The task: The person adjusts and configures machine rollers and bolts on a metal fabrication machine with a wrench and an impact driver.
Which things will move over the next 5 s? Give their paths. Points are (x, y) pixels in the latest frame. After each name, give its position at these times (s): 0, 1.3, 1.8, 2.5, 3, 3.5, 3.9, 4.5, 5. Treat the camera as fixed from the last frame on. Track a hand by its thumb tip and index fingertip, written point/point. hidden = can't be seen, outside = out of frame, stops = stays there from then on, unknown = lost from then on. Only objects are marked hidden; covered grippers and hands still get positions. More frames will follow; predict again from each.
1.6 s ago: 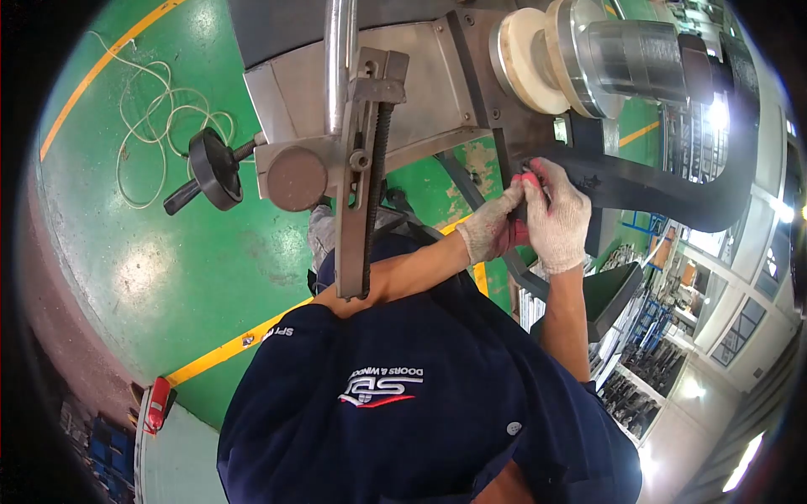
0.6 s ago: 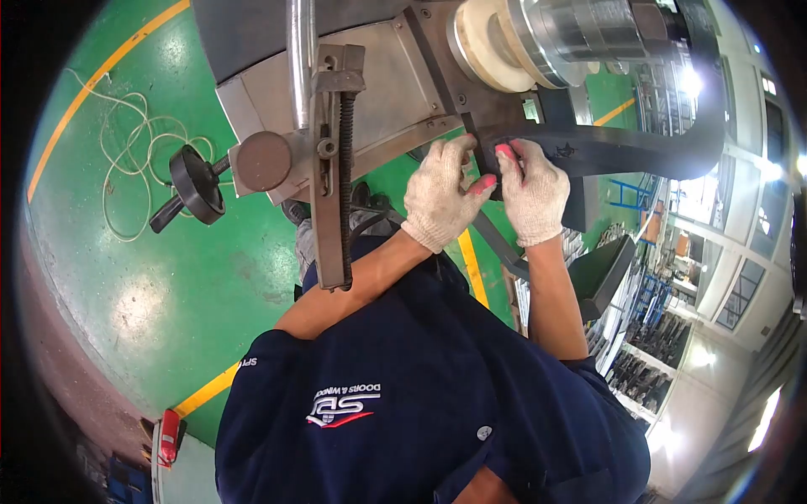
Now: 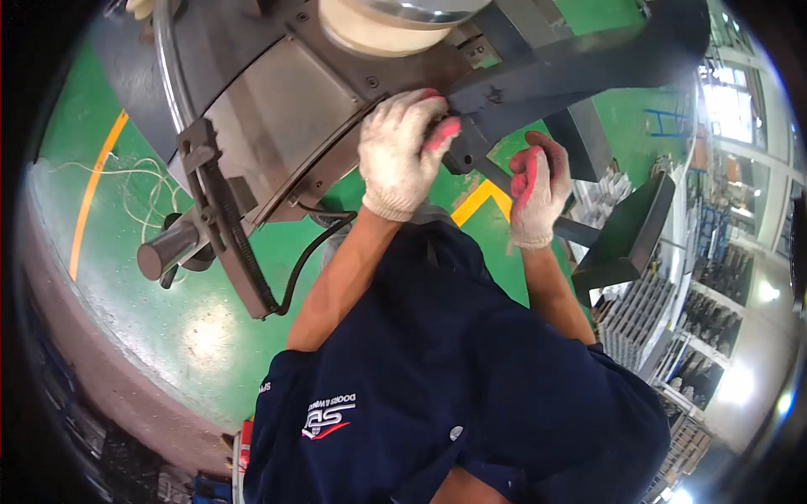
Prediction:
curved dark gray roller support bracket: (637, 60) (580, 4) stops
left hand: (454, 128)/(441, 105) (442, 131)/(425, 118) (441, 131)/(435, 106) (448, 129)/(430, 107) (441, 128)/(422, 106) (454, 127)/(434, 101) (425, 128)/(416, 109) (424, 133)/(414, 103) (434, 126)/(422, 94)
right hand: (533, 150)/(526, 136) (554, 123)/(547, 86) (553, 124)/(545, 93) (554, 121)/(547, 93) (539, 110)/(543, 84) (537, 109)/(535, 82) (525, 107)/(531, 84) stops

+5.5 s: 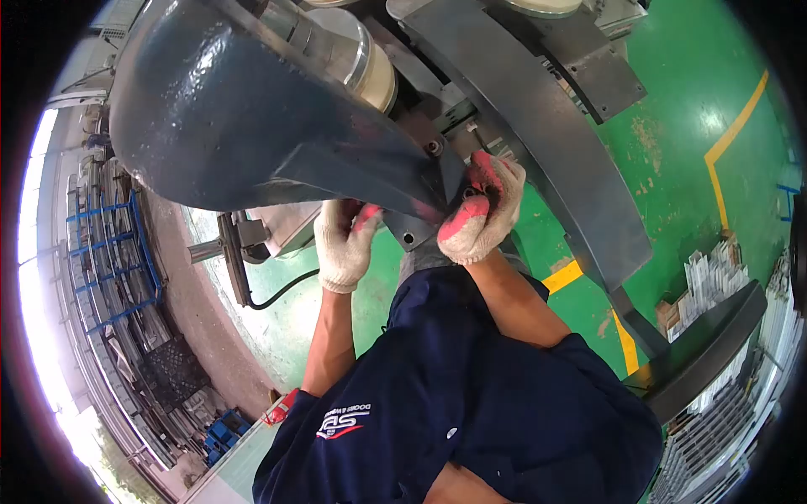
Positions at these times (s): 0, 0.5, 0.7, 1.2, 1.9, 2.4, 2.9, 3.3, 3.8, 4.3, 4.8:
curved dark gray roller support bracket: (240, 132) (240, 132) (240, 132) (240, 132) (240, 132) (240, 132) (350, 148) (309, 140) (282, 62) (290, 46) (296, 56)
left hand: (373, 210)/(366, 191) (375, 213)/(366, 192) (380, 209)/(365, 189) (387, 216)/(357, 183) (410, 274)/(344, 170) (412, 270)/(297, 162) (404, 156)/(279, 90) (372, 186)/(271, 102) (389, 179)/(286, 104) (403, 172)/(297, 106) (406, 171)/(295, 108)
right hand: (468, 196)/(482, 157) (491, 191)/(486, 151) (514, 190)/(498, 155) (456, 205)/(473, 178) (454, 203)/(467, 180) (462, 209)/(465, 179) (465, 208)/(463, 171) (459, 217)/(459, 193) (452, 216)/(472, 194) (461, 214)/(482, 188) (472, 220)/(493, 195)

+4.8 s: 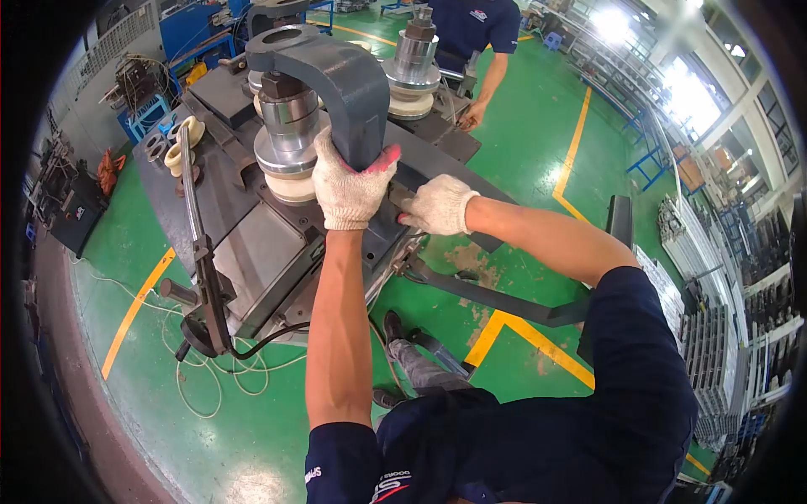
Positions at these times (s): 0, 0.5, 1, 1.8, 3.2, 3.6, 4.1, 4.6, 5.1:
curved dark gray roller support bracket: (357, 98) (363, 96) (371, 91) (372, 111) (369, 96) (364, 92) (367, 92) (364, 93) (357, 101)
right hand: (411, 220)/(417, 206) (398, 217)/(410, 205) (397, 219)/(405, 210) (398, 216)/(406, 205) (398, 223)/(404, 210) (397, 222)/(408, 208) (397, 218)/(405, 208) (399, 220)/(410, 209) (411, 214)/(418, 225)

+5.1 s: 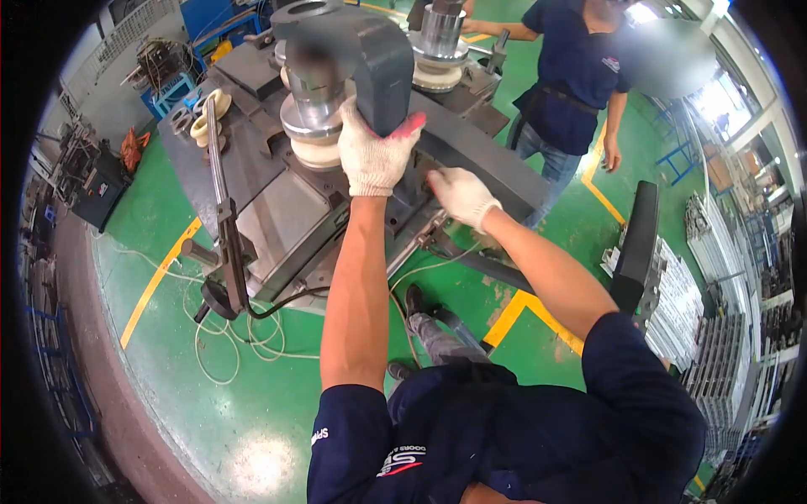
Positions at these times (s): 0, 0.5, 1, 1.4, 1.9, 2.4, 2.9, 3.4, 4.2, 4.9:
silver socket-head bolt: hidden (494, 254) (582, 189) (581, 164) (558, 145) (522, 152) (547, 129) (396, 213) hidden hidden
curved dark gray roller support bracket: (383, 69) (375, 88) (350, 92) (346, 85) (332, 89) (329, 96) (320, 100) (406, 134) (406, 134) (432, 72)
left hand: (425, 117)/(369, 97) (424, 119)/(366, 93) (404, 120)/(362, 88) (398, 123)/(351, 97) (392, 135)/(357, 107) (395, 143)/(357, 108) (384, 150)/(353, 131) (327, 230)/(328, 216) (347, 224)/(343, 206) (395, 161)/(388, 129)
right hand: (436, 181)/(442, 193) (490, 259)/(485, 233) (589, 195)/(583, 173) (591, 163)/(580, 150) (567, 144)/(556, 134) (532, 145)/(527, 148) (549, 132)/(547, 123) (402, 218)/(405, 203) (389, 218)/(394, 207) (391, 216)/(399, 209)

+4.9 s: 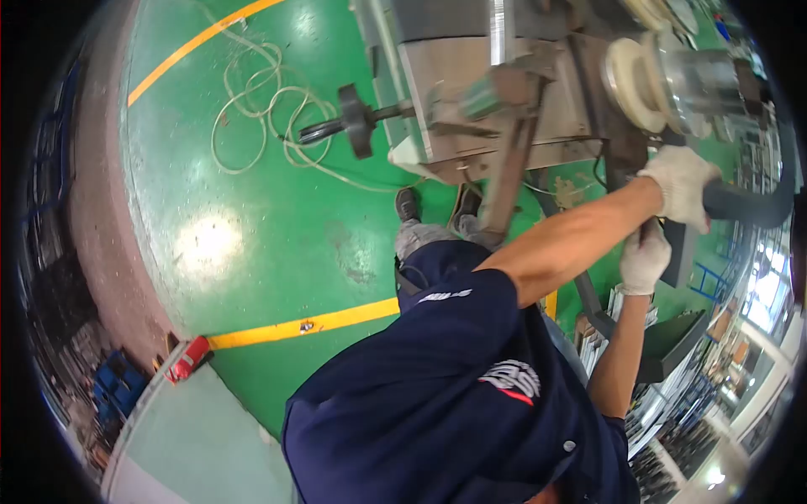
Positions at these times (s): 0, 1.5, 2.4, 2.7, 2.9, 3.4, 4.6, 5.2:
curved dark gray roller support bracket: (754, 208) (758, 203) (754, 204) (748, 197) (737, 195) (738, 194) (749, 188) (738, 198)
left hand: (702, 233)/(707, 187) (704, 234)/(709, 179) (706, 235)/(713, 175) (706, 237)/(715, 175) (702, 233)/(710, 170) (701, 231)/(709, 174) (700, 230)/(710, 180) (702, 233)/(709, 186)

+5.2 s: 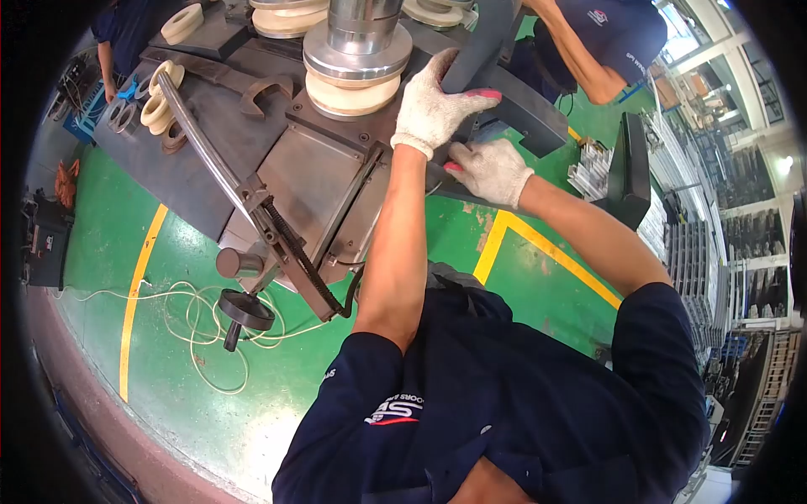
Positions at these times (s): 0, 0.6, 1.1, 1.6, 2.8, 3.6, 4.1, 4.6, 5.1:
curved dark gray roller support bracket: (489, 35) (480, 35) (462, 69) (527, 63) stops
left hand: (495, 102)/(465, 62) (494, 97)/(474, 71) (470, 86)/(454, 73) (505, 147)/(512, 130) (474, 118)/(462, 104) (481, 122)/(467, 107) (481, 124)/(471, 110) (474, 122)/(477, 108) (468, 120)/(468, 108)
right hand: (451, 170)/(459, 156) (444, 164)/(460, 163) (500, 135)/(498, 124) (478, 255)/(470, 255) (494, 316)/(489, 317) (493, 315)/(489, 317) (490, 315)/(487, 317) (487, 312)/(484, 314) (480, 307)/(477, 308)

